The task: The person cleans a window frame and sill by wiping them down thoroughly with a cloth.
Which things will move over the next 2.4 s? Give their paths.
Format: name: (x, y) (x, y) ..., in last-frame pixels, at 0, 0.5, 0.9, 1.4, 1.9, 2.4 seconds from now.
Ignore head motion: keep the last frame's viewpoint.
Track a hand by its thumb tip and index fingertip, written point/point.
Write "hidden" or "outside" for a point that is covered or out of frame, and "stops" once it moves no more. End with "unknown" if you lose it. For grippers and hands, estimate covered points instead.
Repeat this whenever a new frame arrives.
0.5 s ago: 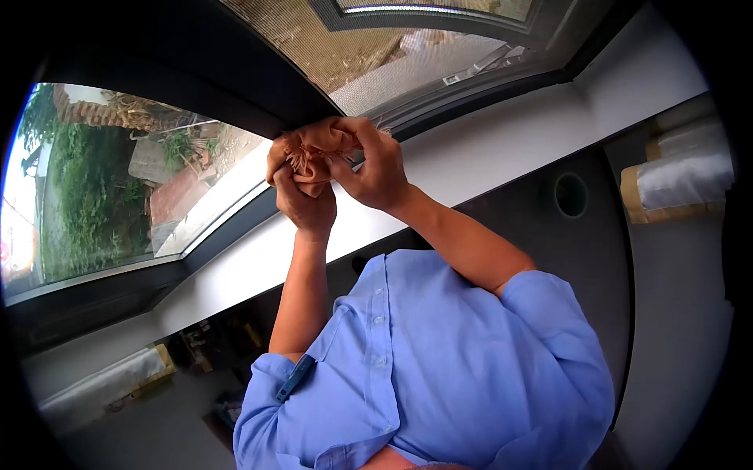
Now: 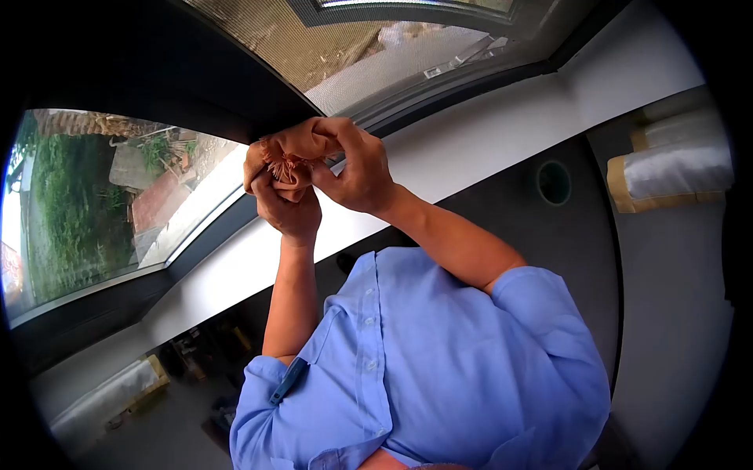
orange-brown cloth: (287, 159) (312, 172) (375, 135) (521, 74) (548, 68) hidden
left hand: (314, 160)/(286, 156) (324, 175)/(305, 160) (376, 153)/(364, 135) (529, 85)/(522, 71) (552, 85)/(547, 64) unknown
right hand: (320, 158)/(326, 131) (335, 169)/(338, 149) (391, 132)/(391, 115) (538, 73)/(540, 63) (561, 73)/(566, 67) unknown

